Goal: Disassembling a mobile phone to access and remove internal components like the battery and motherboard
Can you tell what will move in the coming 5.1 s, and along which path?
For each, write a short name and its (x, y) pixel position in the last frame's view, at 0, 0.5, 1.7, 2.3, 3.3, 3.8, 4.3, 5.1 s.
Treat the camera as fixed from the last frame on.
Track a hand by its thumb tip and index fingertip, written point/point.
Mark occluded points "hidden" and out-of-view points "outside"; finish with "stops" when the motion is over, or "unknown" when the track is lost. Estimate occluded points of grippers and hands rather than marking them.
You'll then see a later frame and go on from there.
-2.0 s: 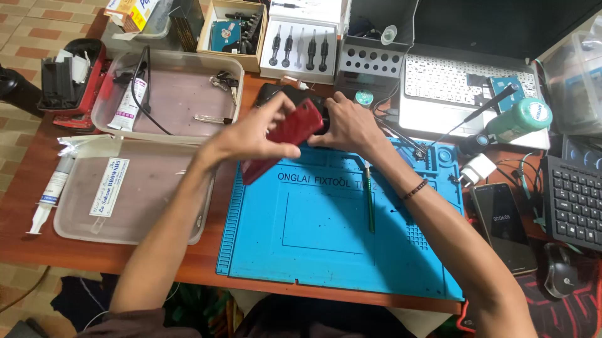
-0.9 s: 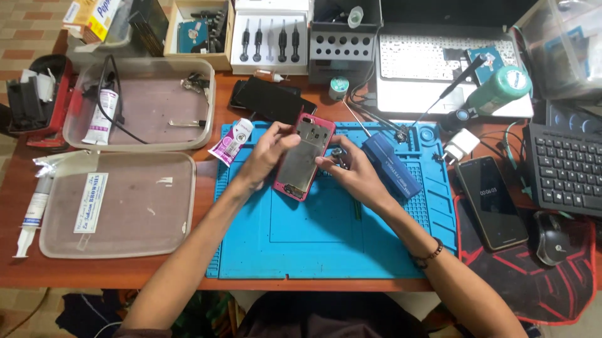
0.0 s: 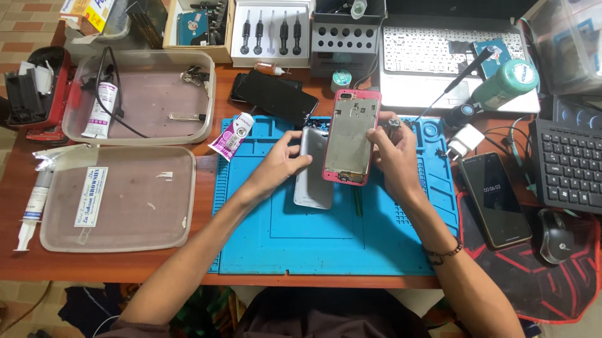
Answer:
pink phone frame: (351, 137) (318, 158) (288, 140) (289, 142) (291, 142) (302, 139) (303, 139) (309, 147)
small black screwdriver: (392, 125) (353, 142) (355, 124) (350, 136) (341, 153) stops
left hand: (312, 161)/(311, 136) (327, 157)/(327, 137) (297, 136)/(294, 119) (300, 136)/(295, 120) (302, 145)/(301, 115) (311, 151)/(309, 102) (312, 156)/(312, 104) (316, 171)/(320, 118)
right hand: (365, 127)/(357, 112) (335, 151)/(329, 134) (356, 139)/(353, 113) (348, 140)/(355, 124) (331, 155)/(328, 143) (332, 155)/(327, 142) (330, 156)/(328, 141) (341, 151)/(342, 165)

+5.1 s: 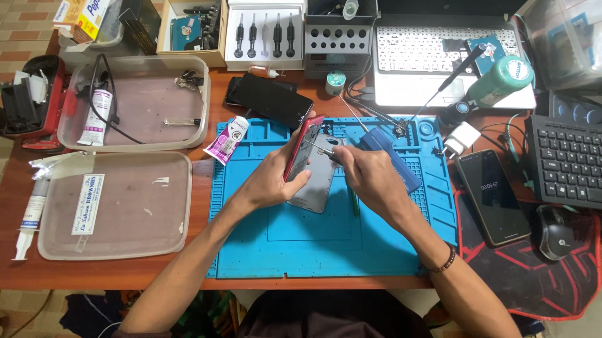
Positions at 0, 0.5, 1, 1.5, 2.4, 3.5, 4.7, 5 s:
pink phone frame: (303, 148) (302, 146) (299, 142) (271, 135) (269, 135) (276, 138) (286, 144) (286, 144)
small black screwdriver: (331, 154) (338, 157) (340, 156) (331, 177) (325, 172) (320, 175) (321, 181) (322, 181)
left hand: (311, 173)/(313, 119) (305, 173)/(310, 122) (302, 165)/(305, 118) (286, 138)/(277, 118) (285, 133)/(279, 115) (288, 142)/(285, 121) (295, 151)/(293, 122) (295, 150)/(287, 114)
right hand: (336, 152)/(337, 166) (327, 165)/(349, 140) (328, 160)/(331, 149) (331, 181)/(316, 163) (326, 182)/(319, 169) (315, 184)/(313, 175) (320, 190)/(322, 170) (315, 186)/(322, 181)

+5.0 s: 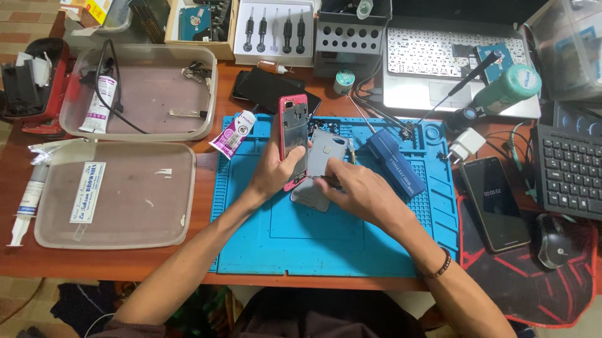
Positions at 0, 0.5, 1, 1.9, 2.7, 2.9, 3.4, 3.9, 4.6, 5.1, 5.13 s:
pink phone frame: (294, 141) (292, 139) (285, 137) (282, 135) (282, 135) (284, 135) (292, 139) stops
small black screwdriver: (328, 180) (325, 180) (334, 174) (327, 168) (331, 171) (331, 170) (329, 176) stops
left hand: (303, 148)/(297, 111) (299, 148)/(291, 109) (300, 142)/(292, 113) (296, 138)/(286, 112) (296, 138)/(288, 114) (297, 140)/(291, 117) (299, 146)/(298, 118) stops
right hand: (320, 185)/(327, 180) (318, 187)/(322, 170) (328, 183)/(327, 166) (328, 175)/(325, 162) (328, 178)/(326, 166) (327, 176)/(324, 167) (324, 186)/(330, 152) (325, 184)/(329, 168) (330, 187)/(331, 166) (326, 178)/(331, 171) (327, 181)/(330, 170)

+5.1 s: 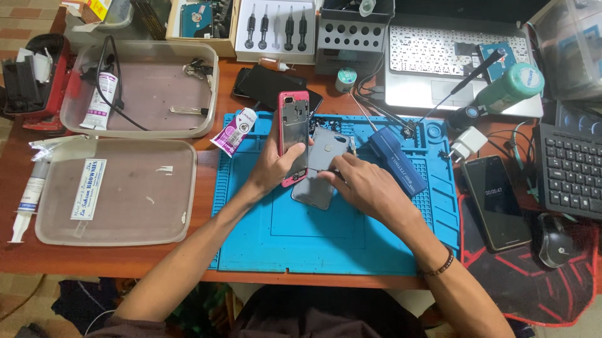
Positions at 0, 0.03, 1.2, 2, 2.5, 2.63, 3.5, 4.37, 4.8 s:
small black screwdriver: (329, 174) (328, 173) (329, 175) (336, 171) (331, 160) (329, 159) (332, 153) (322, 180) (322, 181)
left hand: (300, 146)/(296, 106) (300, 146)/(296, 107) (301, 147)/(297, 108) (301, 146)/(297, 113) (301, 146)/(299, 114) (302, 147)/(300, 115) (305, 146)/(299, 117) (264, 119)/(310, 129) (265, 124)/(306, 124)
right hand: (328, 176)/(332, 170) (329, 180)/(332, 168) (333, 182)/(328, 168) (340, 176)/(329, 162) (331, 168)/(328, 156) (330, 168)/(329, 157) (335, 156)/(338, 164) (311, 186)/(310, 174) (311, 187)/(309, 176)

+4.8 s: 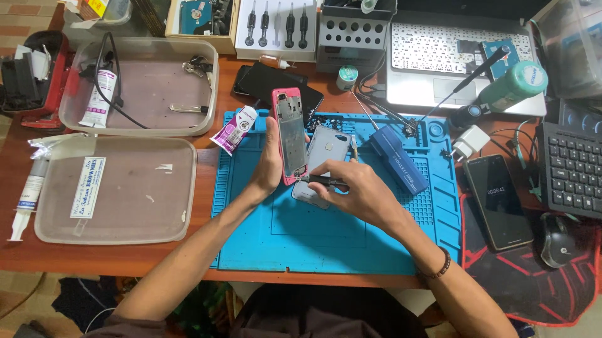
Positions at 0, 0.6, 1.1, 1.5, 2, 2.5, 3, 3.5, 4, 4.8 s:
small black screwdriver: (323, 180) (323, 179) (322, 181) (313, 185) (322, 186) (316, 184) (340, 174) (340, 171) (336, 164) (337, 163)
left hand: (266, 122)/(307, 122) (265, 124)/(299, 112) (268, 126)/(305, 121) (270, 132)/(289, 108) (270, 133)/(302, 119) (276, 136)/(295, 116) (267, 125)/(305, 119) (261, 115)/(302, 119) stops
right hand: (312, 186)/(309, 175) (314, 185)/(311, 172) (315, 178)/(318, 189) (318, 180)/(328, 197) (313, 198)/(322, 165) (318, 183)/(325, 190) (329, 180)/(330, 168) (339, 174)/(330, 166) (336, 172)/(334, 156) (339, 174)/(333, 157)

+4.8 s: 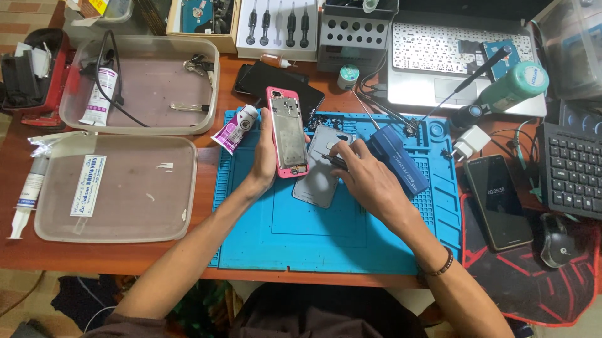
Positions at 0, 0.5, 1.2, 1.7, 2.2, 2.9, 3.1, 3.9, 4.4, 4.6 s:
small black screwdriver: (338, 162) (331, 173) (327, 176) (317, 180) (324, 181) (326, 183) (332, 176) (348, 167) (342, 157) (337, 159)
left hand: (260, 112)/(304, 120) (264, 114)/(304, 117) (266, 116)/(308, 124) (268, 121)/(310, 128) (274, 126)/(308, 119) (272, 123)/(304, 116) (264, 117)/(306, 114) (256, 106)/(302, 113) stops
right hand: (340, 173)/(334, 156) (322, 180)/(322, 167) (316, 180)/(318, 177) (322, 175)/(327, 189) (316, 193)/(322, 159) (319, 192)/(321, 178) (326, 186)/(328, 172) (348, 173)/(335, 152) (342, 167)/(338, 150) (342, 168)/(337, 159)

